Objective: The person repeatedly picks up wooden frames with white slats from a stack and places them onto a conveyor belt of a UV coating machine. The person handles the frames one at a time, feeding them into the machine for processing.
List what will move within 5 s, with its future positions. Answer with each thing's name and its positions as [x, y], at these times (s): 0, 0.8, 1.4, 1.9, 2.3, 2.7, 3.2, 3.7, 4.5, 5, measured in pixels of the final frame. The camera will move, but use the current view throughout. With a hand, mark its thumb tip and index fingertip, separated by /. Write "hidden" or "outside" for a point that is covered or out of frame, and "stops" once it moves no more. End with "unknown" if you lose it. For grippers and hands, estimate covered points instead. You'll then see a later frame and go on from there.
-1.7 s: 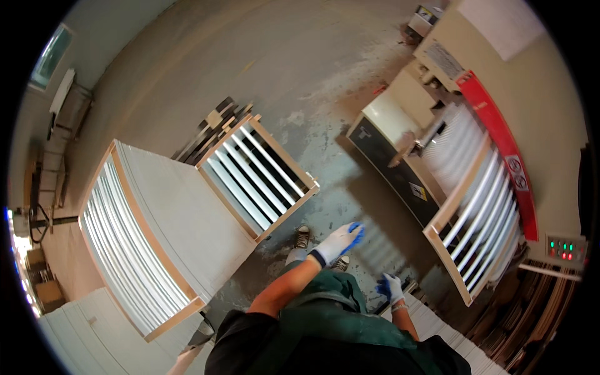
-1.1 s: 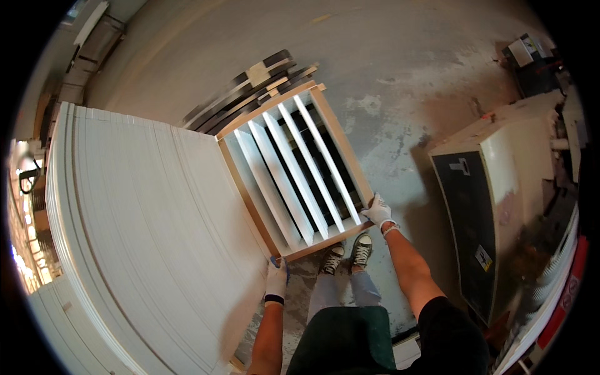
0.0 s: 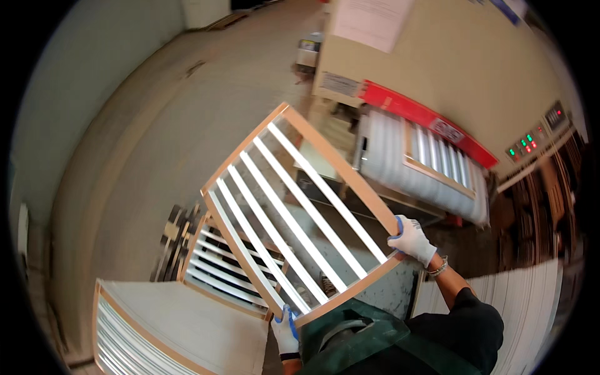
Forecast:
wooden frame with white slats: [292, 217] [456, 252] [464, 227] [456, 214] [455, 214] [460, 233] [456, 242] [452, 244] [442, 238] [441, 233]
wooden frame with white slats: [294, 221] [472, 258] [485, 234] [475, 217] [488, 201] stops
left hand: [285, 307]/[288, 308] [363, 289]/[353, 289] [375, 269]/[370, 260] [375, 231]/[367, 239] [376, 233]/[374, 240] [383, 277]/[383, 267] [372, 293]/[379, 281] [374, 296]/[377, 287] [376, 292]/[369, 287] [377, 284]/[383, 274]
right hand: [389, 239]/[393, 223] [439, 301]/[442, 299] [453, 273]/[454, 275] [464, 258]/[461, 255] [460, 258]/[458, 258] [457, 278]/[457, 278] [458, 290]/[456, 290] [456, 295]/[455, 294] [453, 294]/[452, 292] [451, 286]/[460, 279]

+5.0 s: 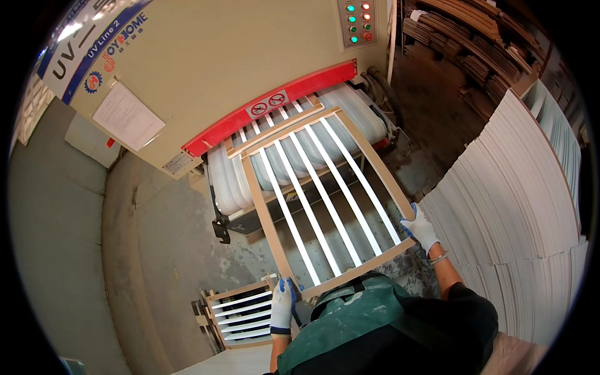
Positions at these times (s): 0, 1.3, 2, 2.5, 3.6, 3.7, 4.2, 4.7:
wooden frame with white slats: [321, 199] [295, 164] [279, 149] stops
wooden frame with white slats: [244, 315] [244, 315] [244, 315] [242, 318] [204, 310] [218, 309] [293, 270] [289, 241]
wooden frame with white slats: hidden hidden hidden hidden [223, 290] [238, 288] [300, 261] [296, 230]
left hand: [290, 289]/[287, 279] [275, 308]/[284, 305] [294, 336]/[292, 334] [296, 331]/[295, 337] [245, 348]/[247, 347] [243, 346]/[244, 345] [271, 324]/[272, 325] [266, 314]/[271, 313]
right hand: [403, 221]/[413, 203] [397, 152]/[397, 139] [282, 282]/[279, 269] [272, 281]/[269, 274] [302, 309]/[304, 294] [324, 309]/[329, 294] [386, 282]/[390, 276] [383, 249]/[385, 245]

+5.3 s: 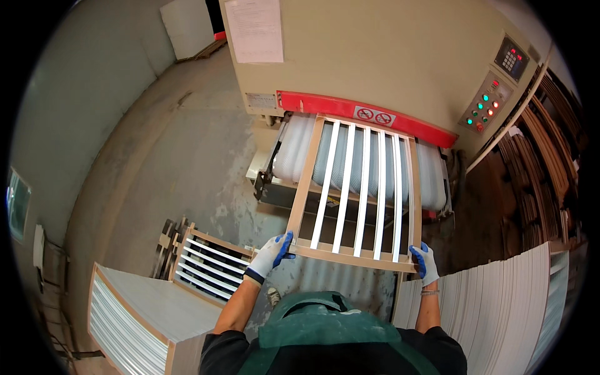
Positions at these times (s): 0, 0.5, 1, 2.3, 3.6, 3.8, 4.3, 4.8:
wooden frame with white slats: [357, 190] [362, 198] [361, 218] [358, 224] [364, 205] [366, 200] [368, 186] [223, 168]
wooden frame with white slats: [357, 186] [366, 171] [366, 171] [366, 171] [366, 171] hidden hidden hidden
left hand: [288, 230]/[294, 245] [295, 248]/[294, 250] [287, 282]/[292, 266] [287, 289]/[291, 278] [300, 250]/[297, 257] [301, 252]/[301, 246] [277, 260]/[283, 262] [247, 295]/[248, 295]
right hand: [412, 247]/[413, 246] [410, 257]/[412, 259] [408, 280]/[410, 281] [404, 291]/[407, 290] [418, 256]/[412, 263] [419, 251]/[413, 255] [429, 234]/[425, 234] [339, 276]/[342, 280]

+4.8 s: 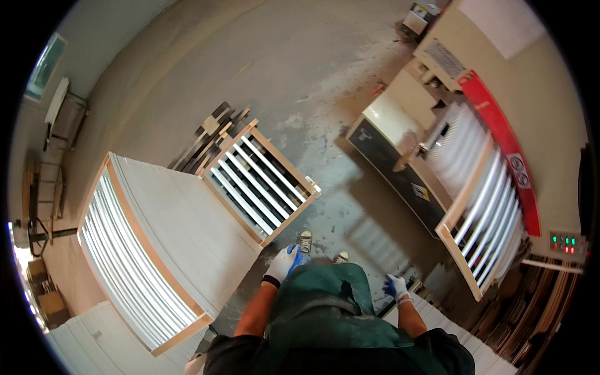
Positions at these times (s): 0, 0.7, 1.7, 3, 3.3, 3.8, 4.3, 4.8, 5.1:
wooden frame with white slats: [259, 184] [252, 182] [311, 174] [471, 256] [476, 242] [477, 236] [479, 249] [469, 270] [460, 270]
wooden frame with white slats: hidden hidden [289, 178] [501, 303] [508, 285] [510, 263] [533, 267] stops
left hand: [297, 253]/[296, 249] [274, 255]/[270, 248] [281, 257]/[283, 260] [393, 261]/[391, 255] [393, 240]/[397, 231] [401, 224]/[409, 211] [422, 253]/[414, 256] [408, 293]/[400, 286] [390, 291]/[383, 280]
right hand: [388, 272]/[387, 276] [308, 194]/[313, 183] [394, 226]/[405, 211] [449, 308]/[449, 306] [464, 304]/[463, 300] [469, 298]/[467, 292] [459, 303]/[458, 301] [445, 323]/[443, 322] [438, 329]/[436, 328]

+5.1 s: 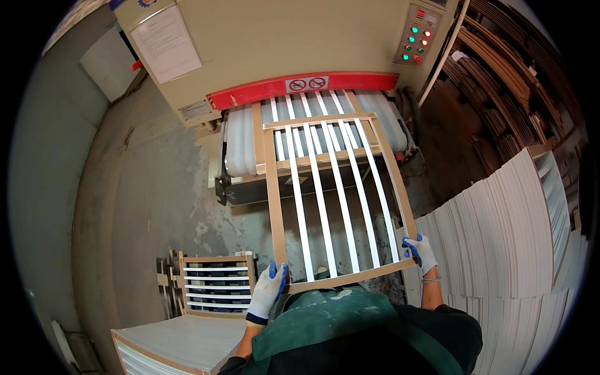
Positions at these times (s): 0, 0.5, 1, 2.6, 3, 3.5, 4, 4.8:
wooden frame with white slats: [333, 197] [334, 202] [332, 197] [328, 158] [330, 146] [320, 123] stops
left hand: [286, 273]/[282, 269] [289, 279]/[285, 272] [290, 276]/[286, 273] [268, 265]/[270, 261] [261, 295]/[256, 288] [248, 309]/[251, 308] [255, 311]/[255, 313] [242, 319]/[248, 318]
right hand: [406, 238]/[406, 238] [405, 246]/[405, 248] [403, 244]/[404, 244] [402, 187]/[405, 172] [412, 162]/[413, 153] [304, 251]/[306, 255] [231, 258]/[236, 257] [208, 257]/[215, 253]

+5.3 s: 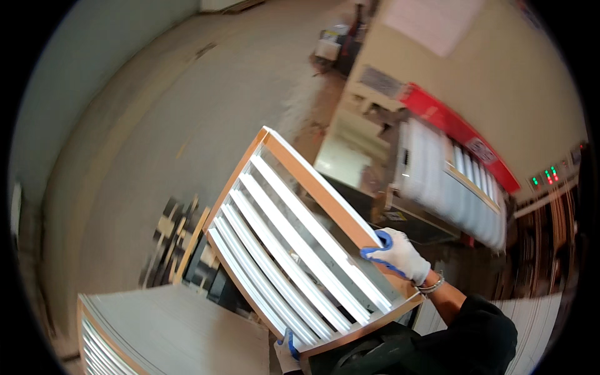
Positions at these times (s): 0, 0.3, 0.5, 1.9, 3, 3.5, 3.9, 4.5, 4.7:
wooden frames with white slats: [298, 248] [383, 235] [419, 243] [451, 231] [456, 271] [448, 273] [438, 276] [437, 272] [441, 270]
wooden frame with white slats: [300, 254] [416, 243] [451, 254] [470, 229] stops
left hand: [290, 331]/[287, 330] [299, 314]/[299, 307] [336, 305]/[331, 295] [413, 267]/[401, 274] [409, 319]/[395, 316] [406, 334]/[398, 325] [396, 337]/[390, 335] [396, 337]/[389, 334] [402, 332]/[395, 331]
right hand: [366, 256]/[373, 243] [459, 271]/[456, 272] [472, 282]/[467, 283] [477, 283]/[470, 279] [456, 329]/[459, 321] [460, 324]/[459, 321] [455, 336]/[453, 333] [452, 336]/[450, 332] [457, 331]/[455, 328]

